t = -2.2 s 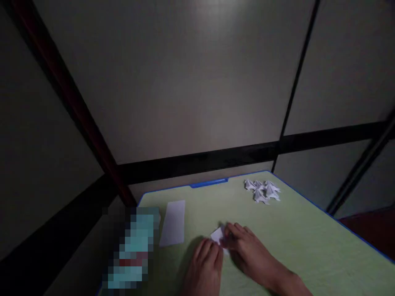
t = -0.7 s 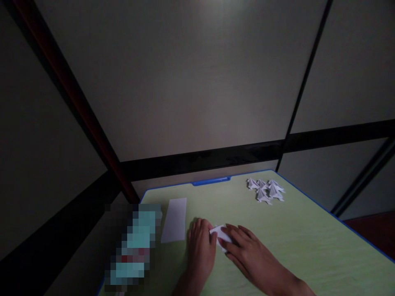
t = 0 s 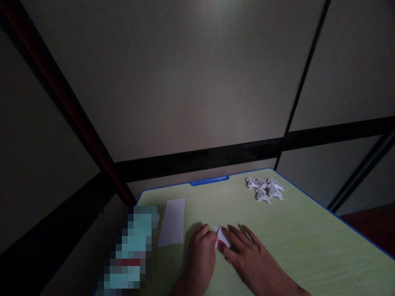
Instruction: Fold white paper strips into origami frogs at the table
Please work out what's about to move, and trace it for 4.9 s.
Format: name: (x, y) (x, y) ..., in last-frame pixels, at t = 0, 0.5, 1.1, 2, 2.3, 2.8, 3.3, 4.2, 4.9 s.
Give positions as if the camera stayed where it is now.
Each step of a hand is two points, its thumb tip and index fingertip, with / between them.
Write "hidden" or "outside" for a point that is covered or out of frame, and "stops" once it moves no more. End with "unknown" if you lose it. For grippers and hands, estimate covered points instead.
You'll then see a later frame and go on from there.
left hand: (212, 237)/(219, 249) (211, 236)/(219, 247) (215, 241)/(224, 242) (215, 241)/(223, 238) (213, 241)/(222, 244) (216, 243)/(222, 252) (214, 253)/(226, 247) (214, 267)/(226, 243) (207, 259)/(224, 251)
right hand: (232, 256)/(219, 246) (231, 253)/(218, 245) (230, 256)/(218, 247) (228, 255)/(215, 243) (228, 257)/(218, 247) (228, 259)/(218, 245) (228, 258)/(220, 247) (233, 261)/(219, 253) (232, 253)/(225, 259)

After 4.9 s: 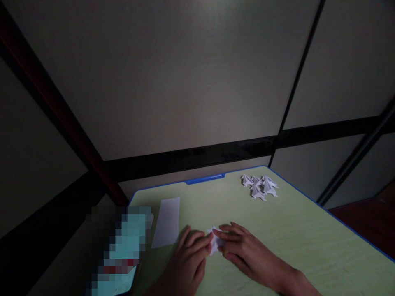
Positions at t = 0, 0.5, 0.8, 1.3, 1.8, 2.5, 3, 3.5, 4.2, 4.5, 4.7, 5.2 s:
left hand: (202, 260)/(220, 250) (216, 272)/(223, 249) (215, 273)/(222, 248) (213, 274)/(223, 247) (215, 272)/(222, 244) (213, 267)/(219, 243) (214, 268)/(220, 244) (209, 269)/(219, 245) (209, 270)/(219, 244) (206, 269)/(219, 243) (208, 271)/(221, 243) (209, 272)/(221, 244)
right hand: (227, 252)/(220, 259) (227, 235)/(223, 240) (222, 237)/(221, 234) (223, 236)/(222, 235) (223, 236)/(218, 238) (223, 239)/(219, 250) (224, 241)/(216, 245) (223, 244)/(215, 246) (226, 244)/(218, 247) (226, 245)/(218, 248) (227, 243)/(218, 246) (220, 242)/(225, 247)

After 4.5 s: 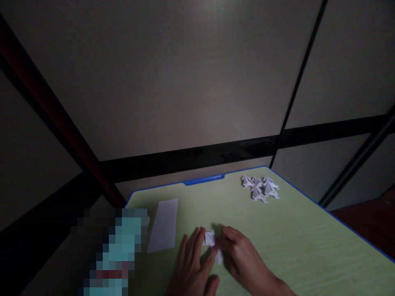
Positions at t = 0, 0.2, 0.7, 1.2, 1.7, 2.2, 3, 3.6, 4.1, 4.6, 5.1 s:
left hand: (204, 276)/(218, 248) (206, 278)/(220, 248) (207, 279)/(220, 249) (207, 282)/(219, 251) (209, 281)/(221, 250) (210, 280)/(223, 249) (208, 281)/(224, 255) (208, 282)/(224, 255) (205, 284)/(223, 255) (209, 283)/(224, 252) (210, 284)/(225, 253)
right hand: (226, 250)/(217, 254) (226, 248)/(217, 251) (219, 247)/(224, 253) (221, 251)/(225, 254) (225, 251)/(226, 256) (229, 243)/(221, 252) (226, 249)/(223, 259) (228, 247)/(221, 256) (228, 244)/(223, 255) (228, 247)/(221, 255) (224, 269)/(213, 243)

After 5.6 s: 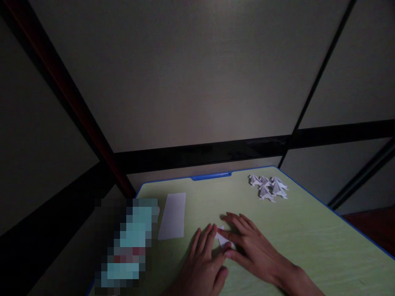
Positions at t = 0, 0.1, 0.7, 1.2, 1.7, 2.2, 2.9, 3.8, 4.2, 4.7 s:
white origami frog: (224, 240) (224, 240) (224, 239) (224, 239) (220, 241) (214, 246) (217, 237) (284, 199) stops
left hand: (218, 272)/(232, 250) (218, 272)/(231, 253) (218, 272)/(232, 245) (220, 273)/(232, 246) (207, 249)/(212, 224) (211, 243)/(212, 232) (219, 248)/(211, 221) (217, 243)/(214, 226) (215, 244)/(217, 237) (194, 241)/(202, 229)
right hand: (228, 256)/(217, 230) (228, 255)/(218, 233) (239, 252)/(235, 252) (236, 237)/(232, 240) (230, 251)/(227, 243) (223, 256)/(221, 251) (221, 245)/(228, 256) (292, 202)/(296, 211) (295, 204)/(299, 214) (237, 240)/(239, 251)

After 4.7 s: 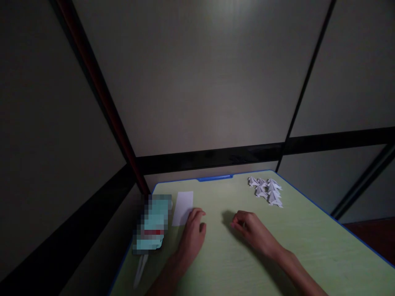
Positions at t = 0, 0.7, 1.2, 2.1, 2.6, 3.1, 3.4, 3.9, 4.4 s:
white paper strip: (183, 208) (186, 207) (189, 207) (189, 207) (209, 203) (226, 215) (224, 218) (211, 230) (212, 224)
left hand: (202, 225)/(208, 216) (187, 224)/(188, 215) (185, 227)/(196, 220) (186, 226)/(193, 218) (196, 221)/(199, 218) (208, 229)/(209, 217) (202, 219)/(205, 216) (204, 215)/(204, 212) (215, 224)/(215, 219)
right hand: (234, 222)/(235, 231) (219, 229)/(220, 238) (218, 232)/(218, 241) (220, 234)/(219, 242) (221, 217)/(218, 213) (228, 208)/(226, 206) (225, 211)/(223, 210) (222, 219)/(216, 211) (218, 221)/(220, 230)

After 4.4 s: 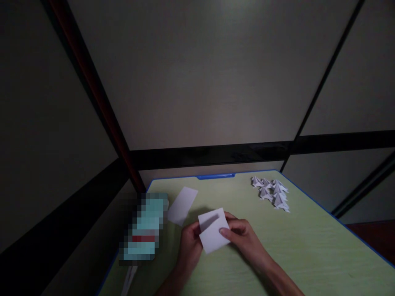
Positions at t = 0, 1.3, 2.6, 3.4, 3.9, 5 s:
white paper strip: (214, 231) (215, 232) (215, 233) (214, 233) (220, 249) (219, 249)
left hand: (217, 231)/(216, 225) (212, 228)/(216, 224) (212, 226)/(215, 225) (212, 227)/(216, 226) (218, 235)/(214, 249) (217, 232)/(214, 247)
right hand: (222, 230)/(223, 241) (219, 225)/(225, 233) (223, 221)/(227, 228) (223, 221)/(229, 228) (218, 224)/(230, 218) (216, 226)/(211, 226)

